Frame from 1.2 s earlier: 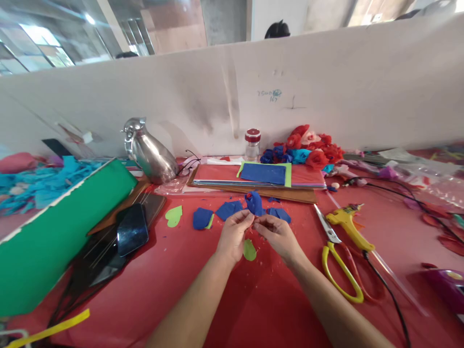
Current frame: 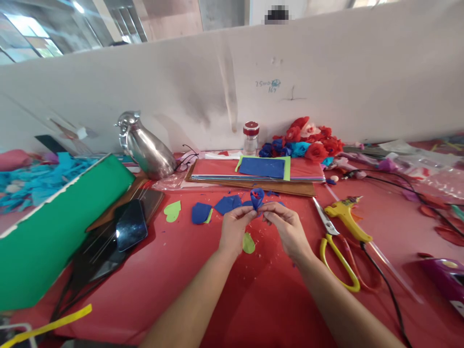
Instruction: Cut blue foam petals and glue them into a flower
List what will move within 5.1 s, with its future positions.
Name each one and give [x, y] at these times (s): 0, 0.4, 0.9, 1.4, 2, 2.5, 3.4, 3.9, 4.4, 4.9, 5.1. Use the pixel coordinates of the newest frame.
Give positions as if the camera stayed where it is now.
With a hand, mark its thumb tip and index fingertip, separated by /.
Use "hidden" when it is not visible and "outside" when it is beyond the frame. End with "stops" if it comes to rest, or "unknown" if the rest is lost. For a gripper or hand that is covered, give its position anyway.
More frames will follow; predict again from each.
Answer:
right hand: [265, 214]/[259, 213] [261, 214]/[257, 213] [260, 213]/[261, 215] [258, 214]/[260, 213] [268, 204]/[266, 210] [257, 212]/[255, 212] [257, 212]/[258, 211] [263, 208]/[262, 209] [277, 198]/[274, 209] [345, 221]/[346, 217] [344, 219]/[351, 215]

